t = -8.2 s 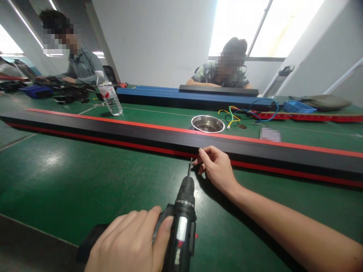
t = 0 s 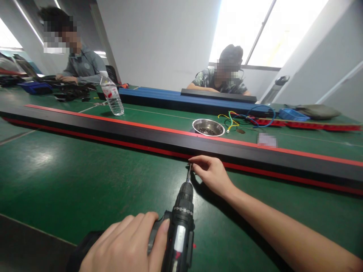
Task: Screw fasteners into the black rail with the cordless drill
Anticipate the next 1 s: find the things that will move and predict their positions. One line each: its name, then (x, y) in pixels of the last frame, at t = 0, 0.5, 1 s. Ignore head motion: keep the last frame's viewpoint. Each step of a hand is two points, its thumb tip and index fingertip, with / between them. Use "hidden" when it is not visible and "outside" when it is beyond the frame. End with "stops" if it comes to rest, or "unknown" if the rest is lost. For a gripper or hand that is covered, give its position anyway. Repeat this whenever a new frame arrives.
right hand: (193, 166)/(187, 162) (194, 164)/(187, 163) (209, 156)/(203, 149)

